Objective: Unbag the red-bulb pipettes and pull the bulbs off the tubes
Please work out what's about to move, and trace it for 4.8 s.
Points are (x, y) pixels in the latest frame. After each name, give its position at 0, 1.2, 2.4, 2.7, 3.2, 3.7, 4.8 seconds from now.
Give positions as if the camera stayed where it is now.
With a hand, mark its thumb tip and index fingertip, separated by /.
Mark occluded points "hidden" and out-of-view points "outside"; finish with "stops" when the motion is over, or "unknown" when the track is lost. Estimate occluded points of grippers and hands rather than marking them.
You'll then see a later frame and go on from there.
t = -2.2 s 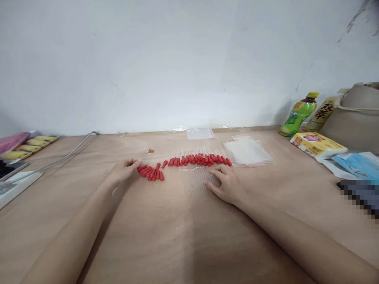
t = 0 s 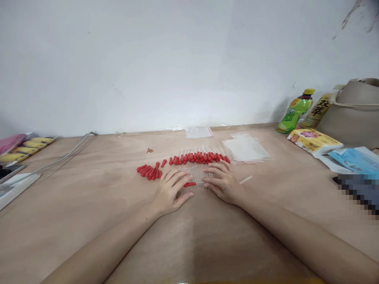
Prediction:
red pipette bulb: (189, 185) (192, 191) (192, 194) (191, 195) (142, 152) (143, 163) (141, 168)
clear glass pipette tube: (203, 183) (201, 191) (202, 194) (202, 195) (217, 168) (215, 170) hidden
clear glass pipette tube: (245, 180) (245, 180) (245, 180) (245, 180) (245, 180) (245, 180) (239, 192)
left hand: (191, 192)/(193, 179) (195, 192)/(197, 190) (193, 195)/(194, 193) (191, 195)/(191, 194) (145, 156)/(147, 150) (144, 164)/(139, 163) (188, 190)/(185, 183)
right hand: (206, 184)/(203, 181) (203, 192)/(200, 191) (209, 194)/(204, 190) (210, 195)/(204, 190) (222, 172)/(218, 168) (216, 175)/(215, 175) (249, 189)/(243, 190)

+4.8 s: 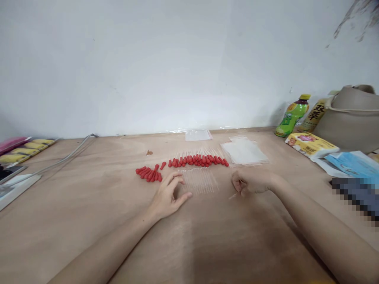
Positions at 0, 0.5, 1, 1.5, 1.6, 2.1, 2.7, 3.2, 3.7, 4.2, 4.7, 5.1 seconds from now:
clear glass pipette tube: (236, 194) (216, 180) hidden hidden hidden hidden hidden hidden hidden hidden hidden hidden
red pipette bulb: hidden hidden hidden (186, 155) (182, 154) (178, 177) (188, 186) (194, 192) (194, 197) (192, 199) (179, 190) (147, 154)
clear glass pipette tube: hidden hidden hidden hidden (189, 147) (192, 165) (202, 182) (201, 191) (202, 197) (200, 199) (212, 173) (217, 171)
left hand: (187, 192)/(184, 185) (186, 190)/(184, 187) (191, 165)/(186, 161) (184, 153)/(183, 158) (179, 156)/(179, 160) (172, 180)/(173, 182) (182, 189)/(184, 187) (196, 194)/(199, 188) (195, 196)/(199, 195) (193, 199)/(196, 199) (178, 189)/(182, 189) (153, 157)/(152, 154)
right hand: (246, 192)/(241, 193) (225, 179)/(220, 182) (223, 173)/(225, 176) (218, 175)/(222, 183) (217, 176)/(220, 183) (216, 173)/(220, 180) (207, 188)/(203, 175) (203, 192)/(202, 191) (204, 198)/(198, 194) (208, 202)/(201, 197) (219, 179)/(215, 175) (223, 176)/(217, 171)

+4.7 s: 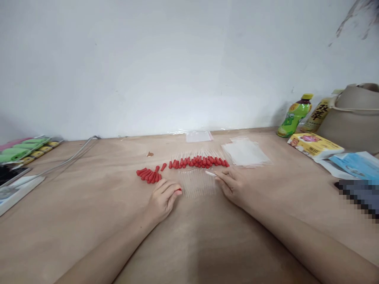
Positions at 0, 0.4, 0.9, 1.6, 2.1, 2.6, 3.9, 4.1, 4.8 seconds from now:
red pipette bulb: (179, 192) (147, 155) (146, 168) (143, 170) hidden hidden hidden hidden hidden
red pipette bulb: hidden hidden (171, 165) (171, 165) (170, 164) (166, 158) (189, 188) (191, 191) (195, 197)
clear glass pipette tube: hidden hidden hidden hidden hidden (170, 148) (204, 185) (204, 190) (201, 197)
left hand: (178, 191)/(182, 190) (153, 159)/(153, 155) (148, 169)/(142, 167) (146, 164)/(142, 166) (172, 167)/(167, 168) (166, 160)/(164, 162) (183, 192)/(185, 190) (184, 194)/(187, 191) (197, 198)/(198, 196)
right hand: (220, 181)/(215, 177) (224, 177)/(218, 173) (218, 180)/(214, 177) (218, 178)/(214, 175) (223, 173)/(217, 169) (224, 174)/(220, 169) (212, 187)/(208, 179) (205, 192)/(201, 187) (203, 197)/(202, 197)

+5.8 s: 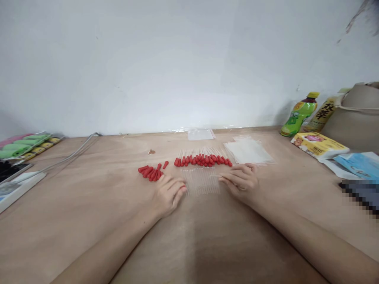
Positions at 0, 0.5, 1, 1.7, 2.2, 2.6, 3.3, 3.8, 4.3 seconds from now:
red pipette bulb: (183, 188) (145, 161) (143, 168) hidden hidden hidden hidden hidden hidden
clear glass pipette tube: (221, 178) (224, 169) hidden hidden hidden hidden hidden hidden hidden
red pipette bulb: hidden (176, 163) (176, 163) (177, 160) (174, 160) (182, 184) (189, 195) (195, 198) (193, 201)
clear glass pipette tube: hidden hidden hidden hidden hidden (197, 178) (201, 194) (201, 198) (202, 201)
left hand: (184, 186)/(186, 186) (149, 163)/(145, 160) (146, 156)/(143, 156) (181, 161)/(174, 162) (174, 162)/(170, 165) (181, 187)/(178, 184) (194, 198)/(195, 190) (197, 200)/(198, 196) (195, 202)/(196, 202)
right hand: (222, 179)/(220, 178) (228, 172)/(227, 171) (225, 173)/(222, 173) (223, 171)/(224, 180) (221, 172)/(222, 180) (225, 168)/(221, 171) (204, 194)/(201, 192) (202, 198)/(198, 196) (207, 204)/(200, 202)

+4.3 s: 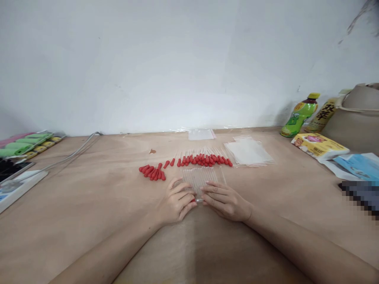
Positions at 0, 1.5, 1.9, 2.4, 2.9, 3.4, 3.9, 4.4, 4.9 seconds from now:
red pipette bulb: (194, 200) (187, 189) (155, 158) (158, 172) hidden hidden hidden hidden hidden
clear glass pipette tube: (202, 200) (218, 176) hidden hidden hidden hidden hidden hidden hidden
red pipette bulb: hidden (172, 162) (172, 162) (172, 162) (172, 162) (177, 174) (181, 186) (188, 192) (192, 196)
clear glass pipette tube: hidden hidden hidden hidden hidden hidden (197, 185) (199, 191) (199, 195)
left hand: (195, 202)/(196, 202) (185, 196)/(186, 190) (156, 164)/(156, 162) (164, 172)/(161, 173) (171, 162)/(167, 162) (175, 157)/(170, 159) (183, 188)/(181, 187) (191, 195)/(192, 190) (192, 198)/(196, 194)
right hand: (207, 204)/(200, 201) (221, 174)/(218, 172) (221, 173)/(218, 173) (222, 174)/(219, 173) (220, 172)/(218, 171) (220, 173)/(218, 172) (212, 186)/(211, 167) (203, 192)/(199, 189) (202, 197)/(196, 195)

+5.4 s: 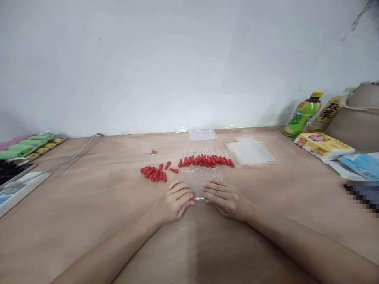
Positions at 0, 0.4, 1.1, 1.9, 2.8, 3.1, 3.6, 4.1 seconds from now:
red pipette bulb: (192, 200) (164, 167) (161, 168) hidden hidden hidden hidden hidden
clear glass pipette tube: (201, 200) (221, 168) (222, 173) hidden hidden hidden hidden hidden
red-bulb glass pipette: hidden hidden hidden hidden (198, 154) (192, 178) (200, 188) (202, 192)
left hand: (192, 201)/(195, 199) (164, 171)/(169, 166) (165, 174)/(165, 175) (173, 173)/(174, 171) (196, 154)/(195, 158) (184, 181)/(184, 180) (191, 189)/(191, 189) (198, 192)/(202, 188)
right hand: (210, 201)/(203, 198) (228, 173)/(225, 170) (229, 176)/(224, 173) (228, 175)/(222, 171) (228, 173)/(223, 170) (220, 179)/(223, 160) (211, 190)/(207, 185) (208, 192)/(204, 188)

